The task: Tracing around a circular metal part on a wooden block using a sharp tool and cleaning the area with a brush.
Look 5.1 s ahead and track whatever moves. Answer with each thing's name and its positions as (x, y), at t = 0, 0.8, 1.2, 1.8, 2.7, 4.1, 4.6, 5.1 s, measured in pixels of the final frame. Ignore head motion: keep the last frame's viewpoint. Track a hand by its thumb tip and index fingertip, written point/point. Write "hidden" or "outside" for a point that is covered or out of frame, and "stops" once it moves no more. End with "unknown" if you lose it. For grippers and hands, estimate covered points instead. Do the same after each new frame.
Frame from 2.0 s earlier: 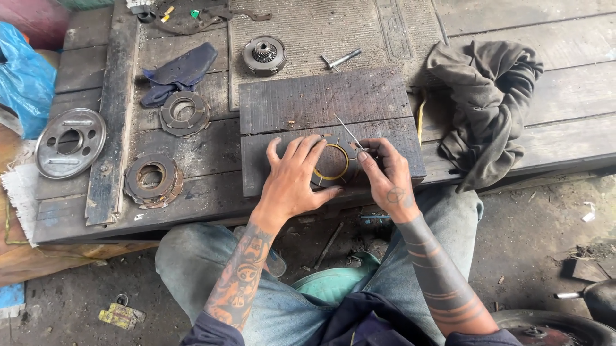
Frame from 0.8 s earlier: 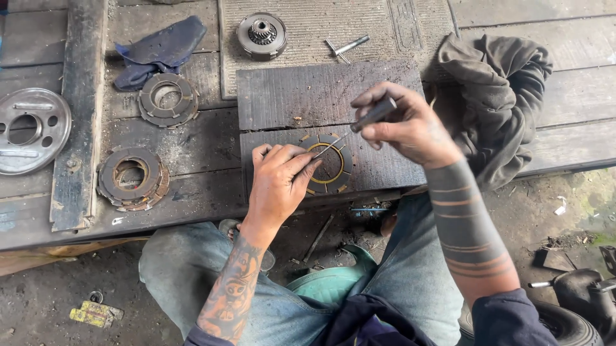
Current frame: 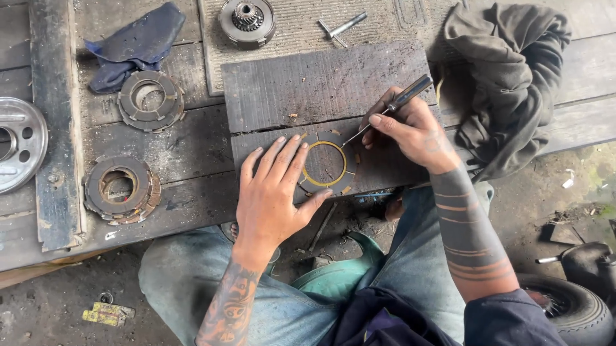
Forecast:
right hand: (374, 118)/(373, 119) (366, 128)/(366, 125) (366, 126)/(367, 130) (361, 130)/(364, 138) (365, 131)/(375, 95) (377, 108)/(414, 57) (376, 108)/(410, 67) (378, 111)/(409, 74)

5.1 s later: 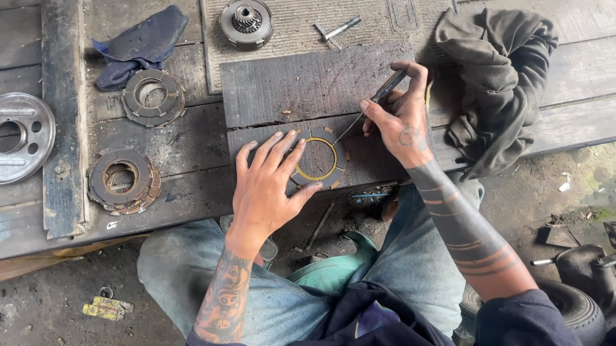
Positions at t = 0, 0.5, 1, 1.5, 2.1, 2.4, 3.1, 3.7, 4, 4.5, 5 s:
right hand: (368, 106)/(396, 70) (369, 103)/(400, 69) (358, 115)/(387, 77) (379, 100)/(410, 58) (377, 99)/(408, 60) (371, 106)/(403, 65) (379, 104)/(409, 67) (381, 104)/(413, 67) (382, 103)/(413, 66) (378, 106)/(408, 69) (377, 107)/(406, 73)

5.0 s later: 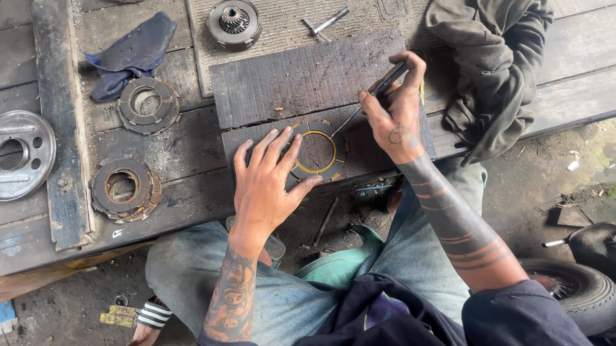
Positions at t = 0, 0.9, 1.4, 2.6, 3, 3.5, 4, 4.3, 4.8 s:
black-handled thin screwdriver: (371, 97) (373, 94) (367, 99) (370, 97) (374, 95) (378, 96) (376, 94) (388, 87) (394, 87)
right hand: (369, 97)/(394, 60) (370, 95)/(397, 56) (362, 99)/(390, 63) (369, 97)/(394, 59) (372, 94)/(401, 55) (378, 93)/(409, 56) (373, 94)/(405, 55) (384, 87)/(417, 51) (392, 87)/(428, 53)

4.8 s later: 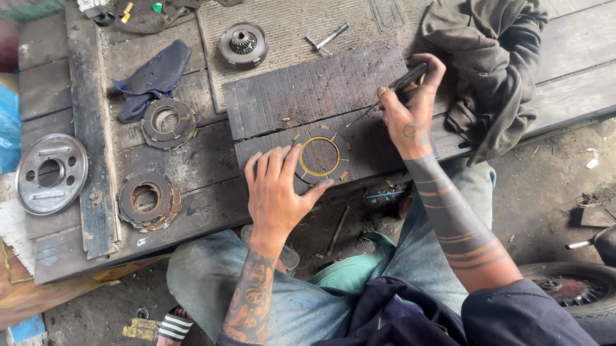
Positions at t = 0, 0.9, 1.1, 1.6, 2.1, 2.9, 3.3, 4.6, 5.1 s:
black-handled thin screwdriver: (389, 93) (391, 107) (385, 109) stops
right hand: (387, 93)/(418, 60) (385, 102)/(417, 69) (382, 104)/(412, 72) (378, 108)/(408, 81) (375, 110)/(404, 82) (380, 108)/(407, 77) (381, 107)/(409, 78) (379, 107)/(406, 77) (378, 106)/(404, 74)

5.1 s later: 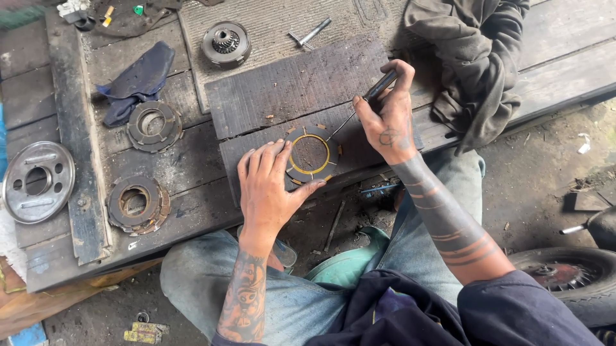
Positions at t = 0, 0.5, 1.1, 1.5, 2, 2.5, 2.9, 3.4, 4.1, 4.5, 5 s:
black-handled thin screwdriver: (365, 102) (365, 102) (366, 102) (367, 101) (374, 99) (370, 101) (366, 101) (364, 102) (370, 109) (368, 113) (373, 115)
left hand: (325, 182)/(288, 144) (326, 181)/(289, 143) (327, 182)/(288, 143) (326, 181)/(290, 143) (326, 181)/(290, 143) (326, 181)/(291, 143) (326, 180)/(290, 143) (325, 182)/(290, 146) (332, 196)/(294, 158) (330, 193)/(294, 153) (336, 191)/(296, 147)
right hand: (362, 101)/(386, 68) (363, 101)/(386, 70) (364, 102)/(389, 69) (365, 101)/(389, 68) (375, 96)/(403, 64) (368, 101)/(396, 68) (364, 101)/(390, 69) (358, 103)/(387, 70) (363, 108)/(386, 72) (365, 110)/(390, 78) (368, 111)/(397, 84)

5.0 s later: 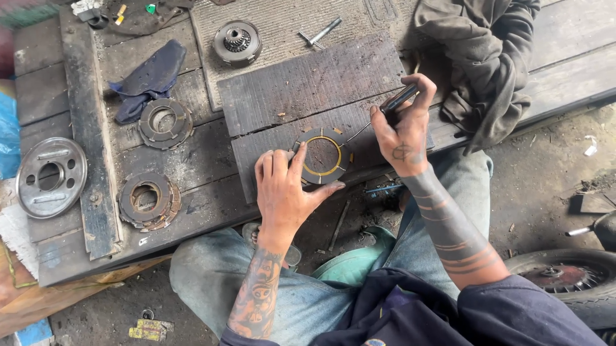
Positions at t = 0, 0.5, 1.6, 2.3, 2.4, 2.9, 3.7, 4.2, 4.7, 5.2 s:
black-handled thin screwdriver: (381, 112) (378, 112) (379, 110) (385, 107) (384, 108) (384, 109) (387, 108) (380, 110) (369, 115) (370, 118)
left hand: (344, 189)/(305, 144) (345, 186)/(305, 145) (344, 187)/(306, 147) (344, 185)/(307, 145) (345, 185)/(308, 145) (345, 185)/(308, 145) (345, 184)/(307, 145) (347, 182)/(307, 145) (335, 176)/(305, 139) (332, 176)/(307, 148)
right hand: (376, 109)/(406, 82) (373, 109)/(401, 84) (374, 105)/(403, 81) (384, 100)/(413, 77) (381, 101)/(409, 77) (383, 102)/(412, 80) (384, 101)/(413, 79) (375, 109)/(402, 79) (357, 121)/(376, 73) (360, 120)/(380, 79)

